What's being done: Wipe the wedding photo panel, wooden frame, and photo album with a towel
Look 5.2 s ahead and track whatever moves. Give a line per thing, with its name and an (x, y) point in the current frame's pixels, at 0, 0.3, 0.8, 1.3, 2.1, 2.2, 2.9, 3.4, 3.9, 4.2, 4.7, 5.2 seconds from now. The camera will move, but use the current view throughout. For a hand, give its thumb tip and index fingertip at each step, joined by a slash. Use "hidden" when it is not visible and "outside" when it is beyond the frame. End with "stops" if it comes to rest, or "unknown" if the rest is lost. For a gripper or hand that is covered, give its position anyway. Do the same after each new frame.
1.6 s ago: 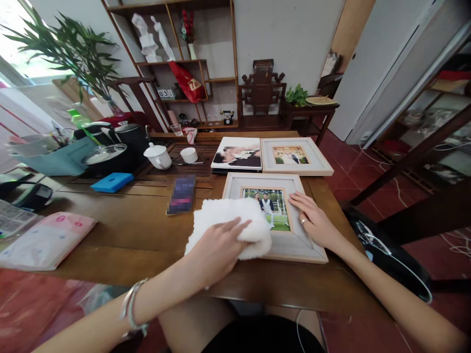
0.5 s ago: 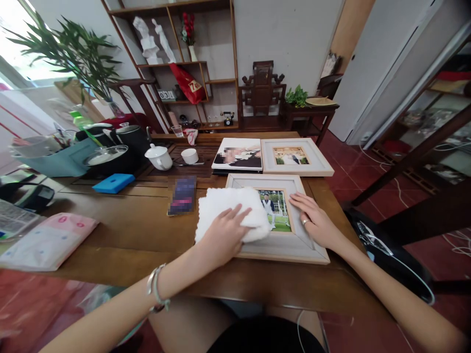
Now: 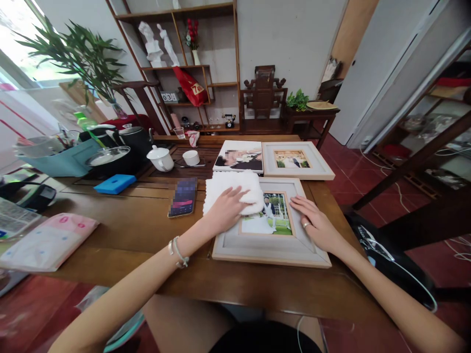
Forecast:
white towel: (234, 192) (248, 257) (243, 189) (256, 239) (272, 226) (287, 256) (234, 199) (241, 219) (252, 211) (271, 181) (232, 218) (235, 210)
wooden frame with garden wedding photo: (268, 214) (269, 210) (271, 215) (270, 204) (266, 195) (265, 206) (270, 214) (277, 215) (285, 213) (269, 220) (273, 215) (273, 216)
left hand: (238, 211)/(252, 204) (255, 286)/(264, 278) (248, 210)/(263, 202) (262, 269)/(274, 258) (287, 251)/(289, 245) (305, 279)/(303, 268) (238, 218)/(249, 218) (242, 247)/(257, 243) (252, 236)/(265, 231) (268, 202)/(275, 204) (243, 245)/(251, 238) (237, 236)/(248, 232)

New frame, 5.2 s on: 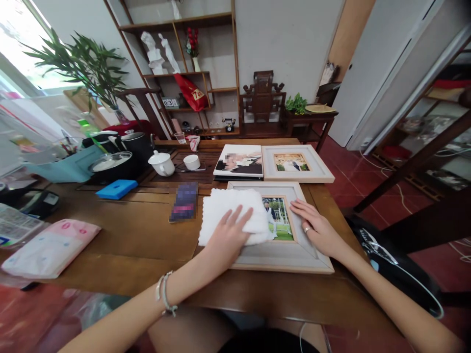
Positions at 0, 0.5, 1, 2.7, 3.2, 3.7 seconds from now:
white towel: (235, 214) (201, 228) (198, 228) hidden (203, 229) (203, 231)
wooden frame with garden wedding photo: (274, 220) (268, 221) (268, 219) (296, 160) (294, 160) (288, 156)
left hand: (237, 241)/(248, 237) (194, 251)/(214, 227) (195, 251)/(207, 259) unknown
right hand: (302, 223)/(287, 208) (303, 218)/(301, 200) (301, 216)/(299, 204) (319, 157)/(320, 153) (319, 158)/(322, 158) (285, 152)/(283, 146)

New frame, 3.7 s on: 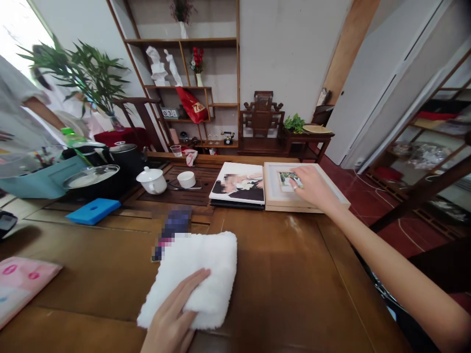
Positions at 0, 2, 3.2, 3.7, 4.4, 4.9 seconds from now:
white towel: (194, 277) (196, 277) (195, 273) (195, 272) (191, 272) (189, 269)
white wedding photo panel: (239, 182) (231, 178) (316, 289) (308, 277) (314, 270) (302, 275)
left hand: (186, 309)/(194, 326) (185, 307)/(207, 299) (185, 308)/(209, 295) (188, 306)/(209, 298) (182, 305)/(196, 300) (175, 309)/(183, 294)
right hand: (291, 180)/(288, 172) (225, 139)/(238, 147) (340, 226)/(342, 241) (333, 229)/(335, 242) (359, 257)/(353, 264) (342, 280)/(345, 266)

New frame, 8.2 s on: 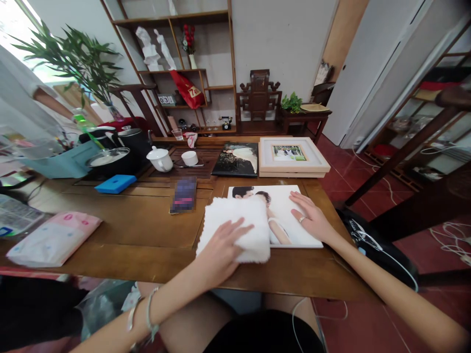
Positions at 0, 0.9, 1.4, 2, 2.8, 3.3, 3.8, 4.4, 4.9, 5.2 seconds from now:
white towel: (235, 227) (243, 223) (241, 194) (230, 190) (247, 191) (269, 212) (290, 260) (241, 211) (236, 195) (241, 214)
left hand: (232, 254)/(245, 255) (242, 252)/(246, 251) (246, 214)/(255, 207) (238, 205)/(247, 195) (255, 209)/(264, 201) (276, 235)/(276, 229) (307, 290)/(299, 281) (242, 235)/(248, 233) (237, 211)/(250, 206) (243, 239)/(248, 238)

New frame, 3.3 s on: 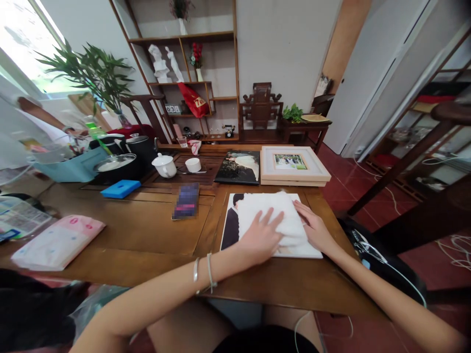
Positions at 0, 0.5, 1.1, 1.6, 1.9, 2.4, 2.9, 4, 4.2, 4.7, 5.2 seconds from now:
white towel: (271, 220) (291, 270) (242, 219) (238, 202) (242, 222) (269, 199) (266, 212) (265, 207) (275, 229) (245, 199) (257, 255)
white wedding photo panel: (269, 227) (267, 217) (276, 223) (269, 224) (276, 223) (268, 228) (269, 237) (274, 234) (255, 213) (269, 224) (268, 213)
left hand: (278, 243)/(278, 238) (310, 303)/(302, 293) (243, 243)/(249, 242) (238, 219)/(252, 213) (244, 248)/(249, 246) (269, 216)/(278, 211) (257, 231)/(274, 233) (277, 227)/(277, 221) (289, 251)/(288, 242) (248, 218)/(261, 209) (257, 284)/(262, 279)

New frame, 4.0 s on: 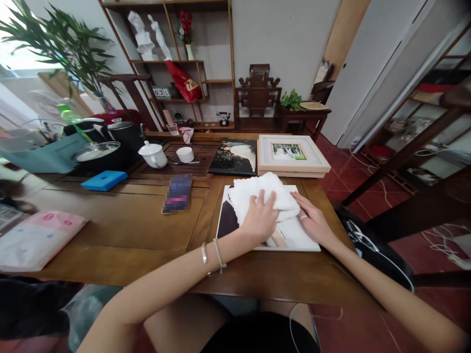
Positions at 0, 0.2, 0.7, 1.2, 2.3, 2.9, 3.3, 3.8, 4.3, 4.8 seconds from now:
white towel: (261, 200) (271, 223) (241, 191) (253, 249) (227, 187) (235, 200) (234, 228) (231, 189) (243, 214) (243, 219)
white wedding photo panel: (271, 227) (251, 206) (266, 217) (265, 206) (260, 211) (267, 213) (269, 210) (262, 211) (274, 211) (276, 211)
left hand: (274, 220)/(274, 214) (286, 245)/(284, 235) (243, 211)/(257, 202) (253, 279)/(258, 273) (231, 203)/(240, 195) (235, 222)/(246, 217) (236, 259)/(237, 259) (236, 206)/(244, 199) (245, 241)/(248, 240) (240, 243)/(251, 239)
right hand: (295, 209)/(287, 196) (295, 208)/(286, 198) (292, 209)/(286, 197) (291, 209)/(285, 197) (287, 204)/(282, 191) stops

